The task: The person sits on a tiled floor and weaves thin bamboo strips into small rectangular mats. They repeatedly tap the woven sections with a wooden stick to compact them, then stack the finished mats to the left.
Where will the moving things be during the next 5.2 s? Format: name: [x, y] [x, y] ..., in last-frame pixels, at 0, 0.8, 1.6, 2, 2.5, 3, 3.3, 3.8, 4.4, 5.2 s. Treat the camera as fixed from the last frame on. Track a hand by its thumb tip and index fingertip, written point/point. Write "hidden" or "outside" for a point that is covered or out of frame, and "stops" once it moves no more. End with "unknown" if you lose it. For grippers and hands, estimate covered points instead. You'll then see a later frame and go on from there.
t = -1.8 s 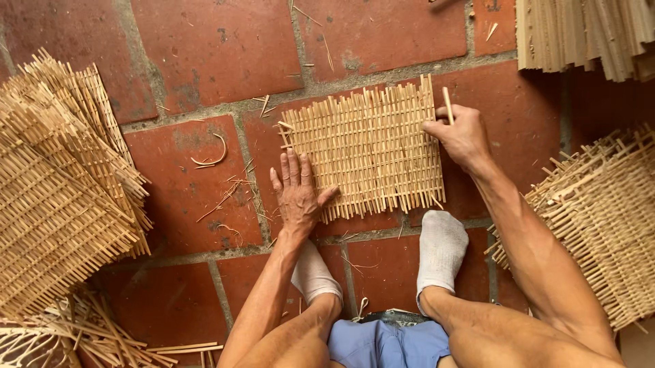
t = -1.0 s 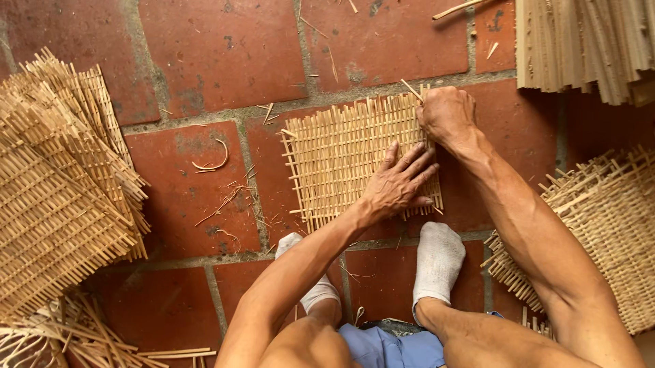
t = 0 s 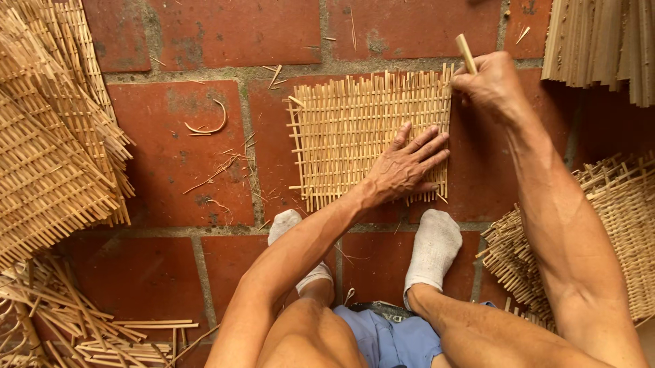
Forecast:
flat wooden stick: [467, 55] [453, 53] [452, 48] [454, 54] [457, 62] [447, 46] outside [477, 46] [440, 161] [364, 221]
left hand: [436, 189]/[447, 149] [449, 168]/[455, 119] [447, 172]/[454, 122] [445, 171]/[453, 122] [444, 172]/[452, 122] [444, 171]/[451, 123] [443, 172]/[452, 122] [440, 150]/[449, 121] [311, 192]/[293, 168] [363, 164]/[373, 138]
right hand: [446, 76]/[449, 81] [444, 77]/[451, 84] [444, 73]/[447, 77] [443, 80]/[445, 84] [440, 79]/[442, 82] [445, 63]/[451, 73] [470, 0]/[470, 7] [443, 56]/[454, 65] [420, 184]/[447, 178] [357, 214]/[368, 221]

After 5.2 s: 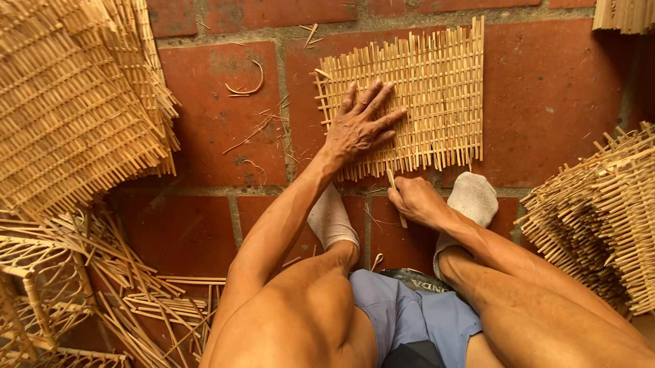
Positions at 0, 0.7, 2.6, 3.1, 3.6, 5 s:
flat wooden stick: [395, 194] hidden hidden hidden [506, 153] [480, 53]
woven bamboo mat with trimmed sides: hidden hidden hidden hidden outside [413, 102]
left hand: [397, 134]/[408, 106] [366, 107]/[362, 85] [6, 163]/outside outside outside [451, 174]/[460, 129]
right hand: [388, 187]/[400, 195] [425, 176]/[427, 181] unknown

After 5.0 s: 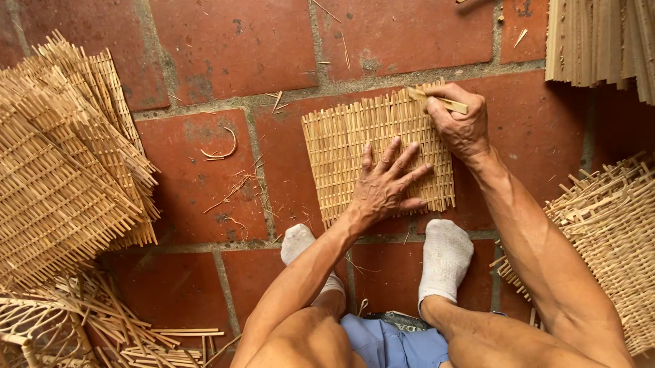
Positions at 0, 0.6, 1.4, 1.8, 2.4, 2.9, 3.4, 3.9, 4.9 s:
flat wooden stick: [438, 100] [408, 99] [397, 107] [369, 103] [362, 104] [368, 98] [367, 107] [346, 114] [391, 108]
left hand: [427, 206]/[431, 164] [420, 196]/[419, 148] [418, 194]/[416, 149] [409, 188]/[399, 139] [406, 188]/[395, 138] [407, 187]/[396, 138] [408, 188]/[396, 135] [406, 191]/[388, 136] [414, 183]/[402, 137]
right hand: [434, 97]/[427, 93] [405, 95]/[397, 90] [390, 100]/[383, 97] [360, 102]/[354, 95] [353, 103]/[345, 99] [356, 91]/[349, 90] [351, 103]/[345, 101] [339, 107]/[332, 106] [383, 102]/[375, 99]

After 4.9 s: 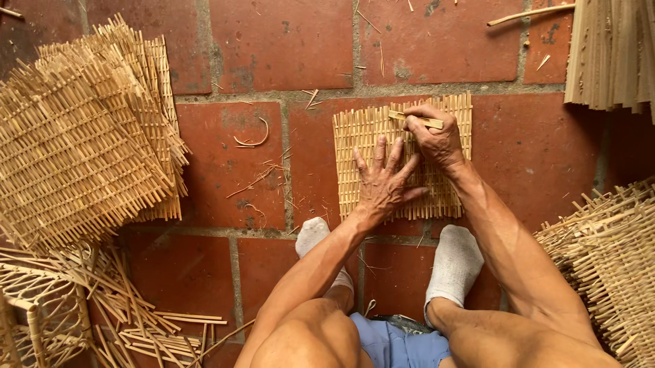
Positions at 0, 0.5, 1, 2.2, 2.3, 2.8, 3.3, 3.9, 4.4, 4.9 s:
flat wooden stick: [417, 120] [447, 119] [441, 125] [494, 121] [487, 121] [485, 123] [463, 122] [455, 122] [452, 123] [433, 122]
left hand: [430, 194]/[422, 150] [432, 190]/[422, 149] [441, 197]/[433, 150] [460, 205]/[462, 154] [462, 206]/[466, 154] [465, 208]/[467, 156] [466, 202]/[468, 153] [467, 201]/[466, 152] [466, 199]/[464, 152] [459, 199]/[458, 146]
right hand: [410, 113]/[402, 110] [442, 110]/[433, 108] [435, 118]/[427, 117] [489, 114]/[482, 110] [483, 117]/[477, 112] [480, 117]/[474, 115] [457, 121]/[451, 116] [448, 122]/[443, 117] [445, 121]/[440, 115] [430, 121]/[425, 116]

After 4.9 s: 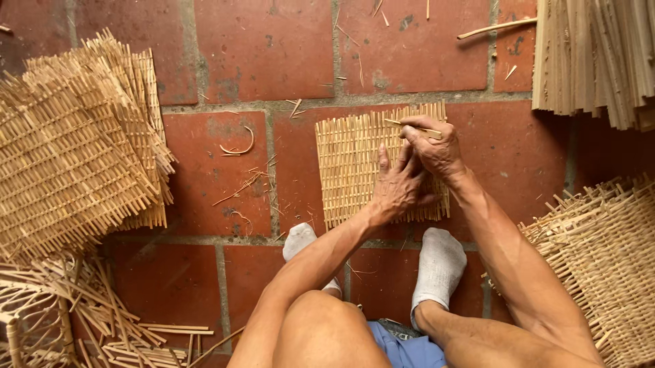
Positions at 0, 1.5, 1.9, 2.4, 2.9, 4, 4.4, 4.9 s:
flat wooden stick: [413, 128] [469, 207] [474, 222] [450, 225] [438, 230] [422, 227] [394, 240] [388, 245]
woven bamboo mat with trimmed sides: [383, 166] [379, 191] [378, 177] [377, 167] stops
left hand: [441, 201]/[438, 150] [347, 158]/[342, 143] [404, 189]/[403, 151] [421, 187]/[431, 159] [411, 173]/[428, 151] [405, 186]/[415, 163] [391, 188]/[394, 154] [387, 191]/[384, 155]
right hand: [411, 127]/[405, 122] [471, 200]/[463, 195] [462, 215]/[463, 211] [453, 235]/[457, 239] [443, 240]/[445, 240] [422, 234]/[431, 241] [399, 254]/[411, 256] [391, 258]/[402, 259]

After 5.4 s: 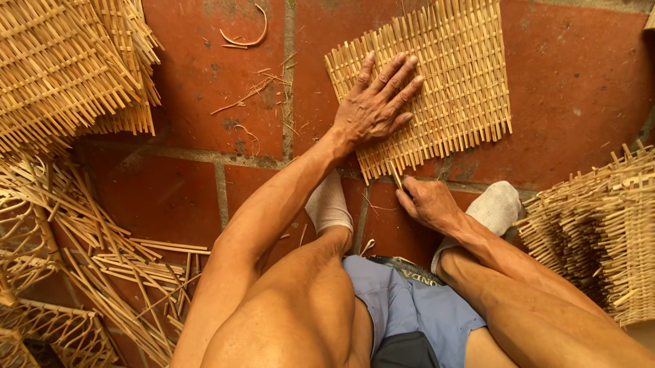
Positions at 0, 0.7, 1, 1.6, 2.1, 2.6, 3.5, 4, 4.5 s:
flat wooden stick: [397, 179] [386, 180] [386, 180] [409, 172] [424, 170] [421, 170] [461, 154] [469, 159] [500, 113]
left hand: [416, 116]/[423, 75] [416, 115]/[423, 73] [415, 116]/[422, 73] [422, 115]/[428, 72] [428, 115]/[436, 69] [433, 120]/[442, 73] [450, 114]/[468, 75] [453, 122]/[471, 91] [445, 113]/[461, 76]
right hand: [398, 194]/[411, 194] [389, 196]/[401, 194] [391, 196]/[403, 193] [411, 186]/[421, 186] [425, 184]/[436, 185] [422, 180]/[432, 180] [463, 168]/[470, 178] [470, 167]/[480, 174] [504, 133]/[503, 132]

